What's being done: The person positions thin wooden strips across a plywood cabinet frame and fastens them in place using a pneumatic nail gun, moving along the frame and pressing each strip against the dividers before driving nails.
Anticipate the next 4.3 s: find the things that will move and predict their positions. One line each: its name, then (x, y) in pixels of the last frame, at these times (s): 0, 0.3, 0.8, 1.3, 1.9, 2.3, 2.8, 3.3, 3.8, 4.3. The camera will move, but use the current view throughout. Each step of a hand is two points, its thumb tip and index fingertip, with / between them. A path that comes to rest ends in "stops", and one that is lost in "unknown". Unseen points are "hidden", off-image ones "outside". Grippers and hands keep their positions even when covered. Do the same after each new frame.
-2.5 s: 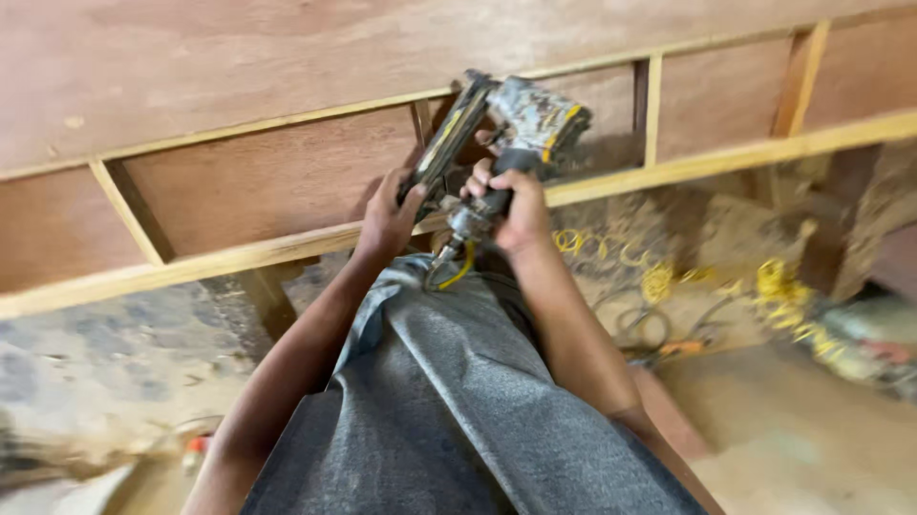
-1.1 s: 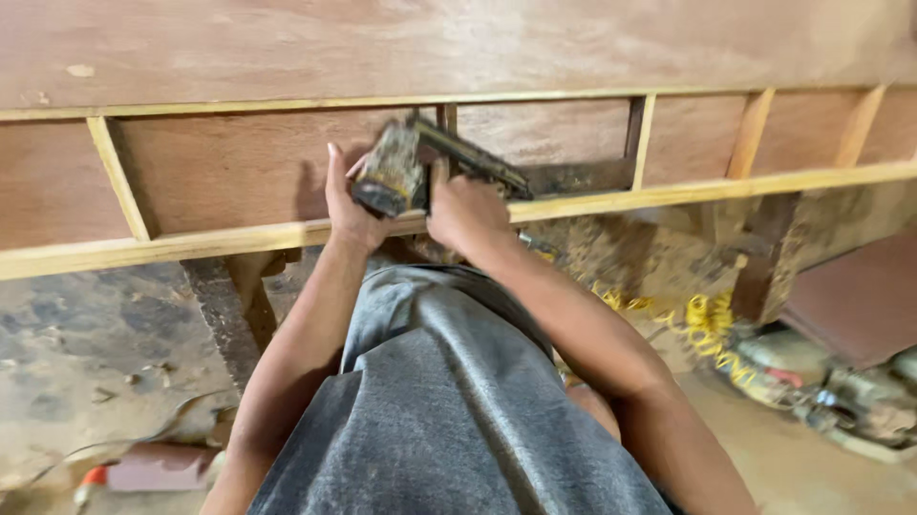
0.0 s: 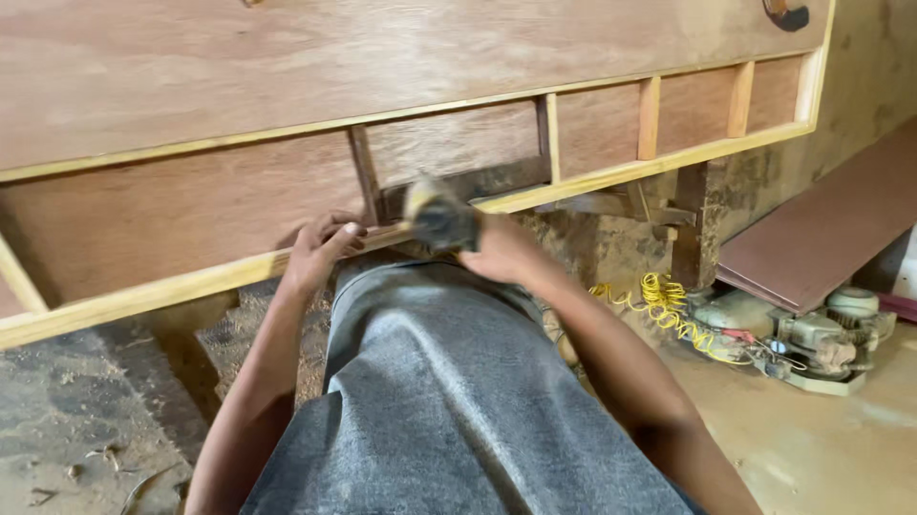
pneumatic nail gun: (441, 217) (608, 197) (623, 197) (633, 173) (620, 163) (614, 167) (612, 166) (617, 162) (610, 162) (607, 142)
left hand: (354, 225)/(359, 219) (477, 195)/(464, 183) (555, 147)/(524, 127) (550, 146)/(529, 143) (551, 155)/(529, 146) (550, 154)/(526, 145) (550, 154)/(524, 147) (544, 163)/(533, 163) (575, 227)/(562, 234) (569, 193)/(555, 196)
right hand: (469, 253)/(458, 226) (600, 226)/(597, 205) (618, 222)/(620, 223) (629, 203)/(620, 191) (631, 186)/(627, 183) (621, 193)/(623, 187) (619, 191)/(621, 189) (628, 181)/(631, 181) (624, 173)/(604, 185) (631, 156)/(603, 155)

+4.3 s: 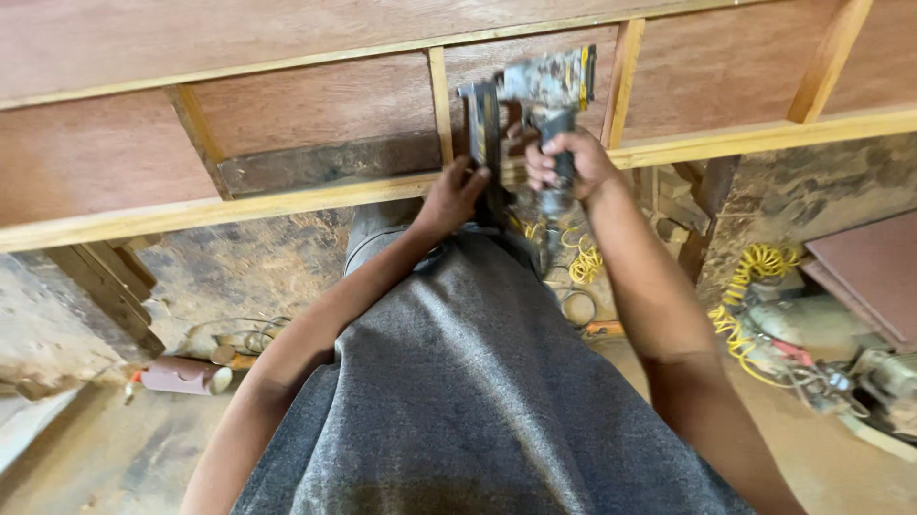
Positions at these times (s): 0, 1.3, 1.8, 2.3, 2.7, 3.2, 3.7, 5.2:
pneumatic nail gun: (537, 112) (515, 107) (482, 116) (479, 110) (480, 112) (467, 113) (464, 113) (563, 175)
left hand: (485, 172)/(478, 170) (436, 94)/(435, 70) (395, 101)/(457, 127) (434, 104)/(458, 108) (436, 111)/(456, 114) (423, 111)/(445, 117) (418, 107)/(440, 119) (427, 141)/(420, 114)
right hand: (543, 144)/(509, 135) (517, 129)/(492, 111) (504, 161)/(509, 122) (494, 160)/(506, 96) (526, 145)/(508, 99) (521, 151)/(499, 99) (507, 148)/(492, 102) (549, 216)/(560, 205)

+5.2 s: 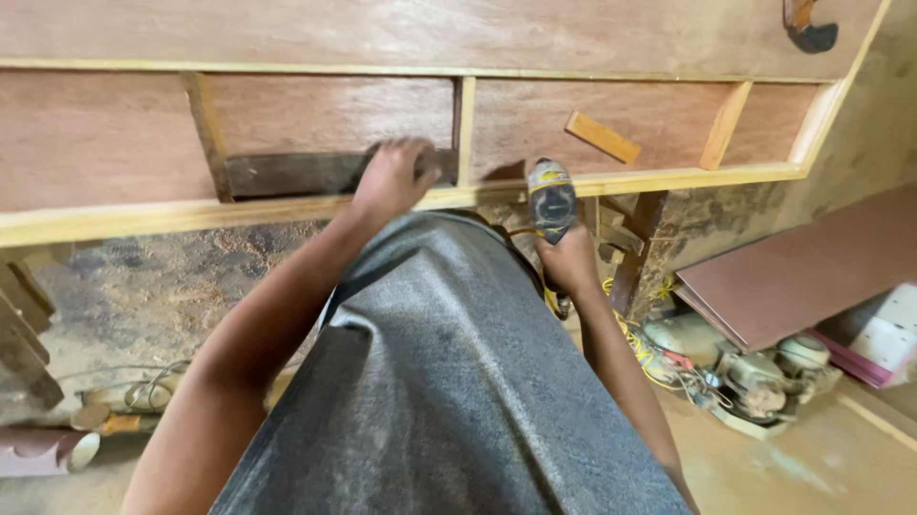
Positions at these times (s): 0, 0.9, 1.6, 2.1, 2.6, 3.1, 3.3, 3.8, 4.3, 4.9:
pneumatic nail gun: (552, 203) (570, 210) (546, 224) (535, 230) (543, 235) (550, 238) (552, 232) (559, 241) (553, 231) (556, 233)
long wooden block with dark and yellow faces: (332, 172) (332, 172) (339, 176) (341, 176) (346, 175) (345, 178) (342, 176) (338, 180) (339, 179) (353, 182)
left hand: (437, 165)/(431, 140) (429, 146)/(426, 123) (408, 184)/(424, 144) (409, 182)/(422, 144) (451, 183)/(432, 140) (444, 186)/(431, 145) (443, 179)/(426, 137) (421, 116)/(411, 124) (428, 120)/(415, 122) (437, 197)/(433, 155)
right hand: (541, 238)/(546, 229) (556, 241)/(560, 232) (535, 254)/(539, 244) (527, 261)/(534, 247) (530, 265)/(539, 250) (536, 267)/(544, 251) (538, 261)/(546, 245) (545, 274)/(548, 263) stops

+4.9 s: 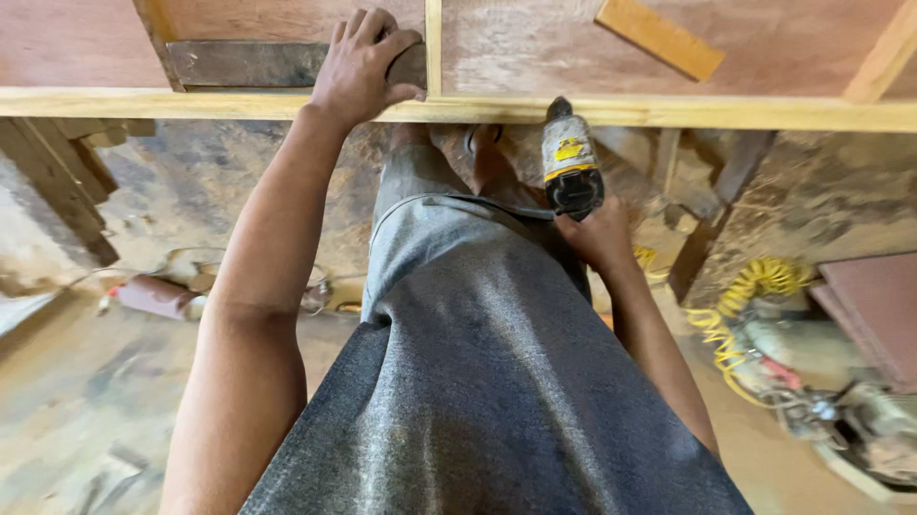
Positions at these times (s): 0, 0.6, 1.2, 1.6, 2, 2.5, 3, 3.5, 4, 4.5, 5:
pneumatic nail gun: (570, 163) (610, 160) (556, 175) (583, 99) outside outside outside stops
long wooden block with dark and yellow faces: (294, 64) (287, 66) (291, 61) (286, 63) (318, 52) (333, 60) (311, 56) (299, 51) (297, 44) (280, 30) (281, 42)
left hand: (420, 98)/(413, 39) (404, 82)/(404, 40) outside/(387, 24) (404, 3)/(399, 11) (318, 35)/(314, 26) (277, 72)/(280, 17) (284, 62)/(280, 14) (289, 74)/(272, 8) (292, 69)/(283, 7) (273, 24)/outside (282, 28)/outside
right hand: (557, 212)/(565, 197) (540, 231)/(553, 191) (515, 241)/(539, 199) (539, 228)/(561, 167) outside outside (418, 85)/(407, 8) (409, 75)/(400, 2) (401, 57)/(381, 0) (371, 38)/outside (373, 59)/outside

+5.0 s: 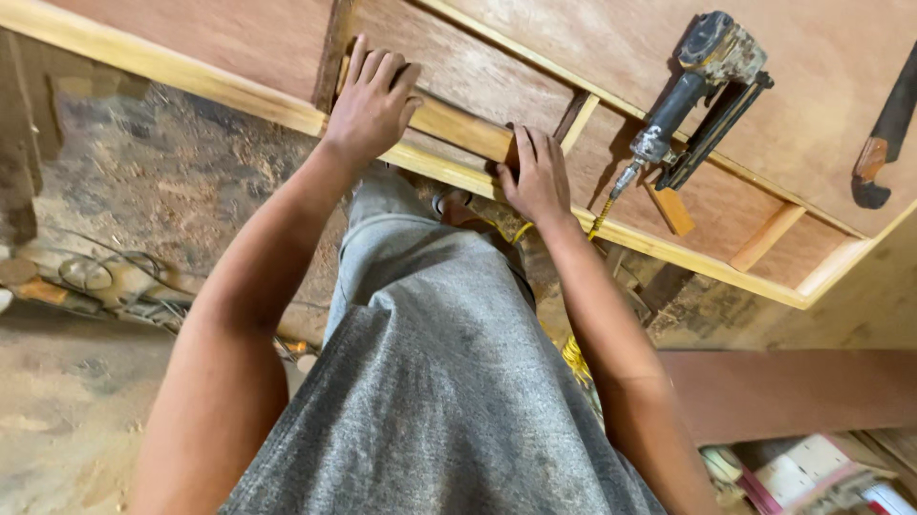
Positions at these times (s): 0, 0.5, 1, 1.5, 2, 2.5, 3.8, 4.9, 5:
long wooden block with dark and yellow faces: (434, 119) (430, 130) (440, 137) (429, 138) (428, 138) (429, 139) (429, 134) (424, 135) (422, 137)
left hand: (426, 103)/(422, 61) (425, 136)/(417, 87) (374, 132)/(381, 76) (339, 122)/(339, 77) (340, 126)/(340, 82) (347, 127)/(345, 84) (344, 121)/(343, 79) stops
right hand: (493, 158)/(514, 106) (490, 167)/(506, 124) (547, 188)/(564, 153) (523, 192)/(543, 157) (524, 192)/(543, 157) (526, 192)/(543, 159) (525, 184)/(544, 149) stops

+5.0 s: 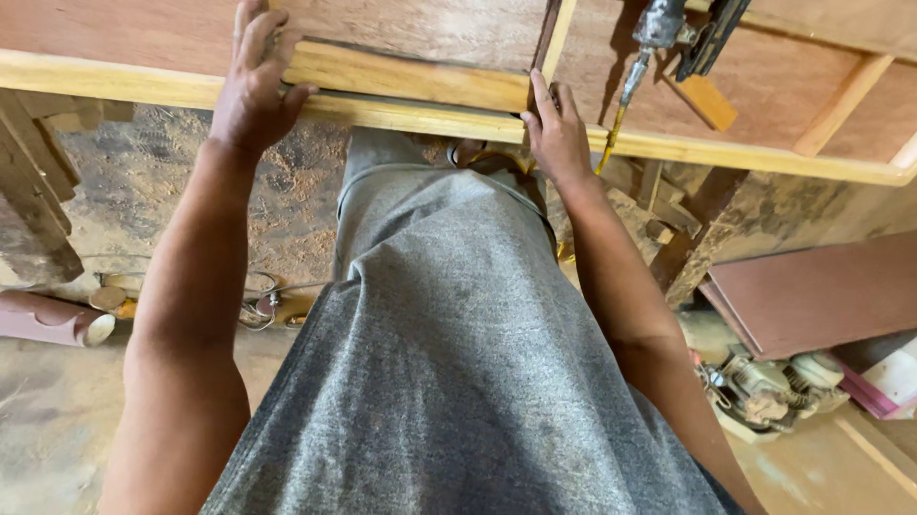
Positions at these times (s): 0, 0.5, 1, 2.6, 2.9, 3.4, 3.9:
pneumatic nail gun: (685, 26) (685, 26) (685, 26) (663, 60) (553, 164) (488, 192) (484, 189)
long wooden block with dark and yellow faces: (397, 79) (396, 83) (407, 88) (428, 108) (393, 110) (372, 113) (375, 112)
left hand: (308, 88)/(296, 40) (309, 94)/(295, 54) (287, 64)/(247, 4) (421, 69)/(410, 33) (476, 57)/(456, 19) (447, 68)/(440, 30) (449, 62)/(441, 30)
right hand: (517, 105)/(530, 52) (516, 114)/(527, 67) (520, 106)/(548, 59) (667, 9)/(695, 7) (542, 195)/(570, 163) (471, 231)/(499, 193) (464, 230)/(494, 195)

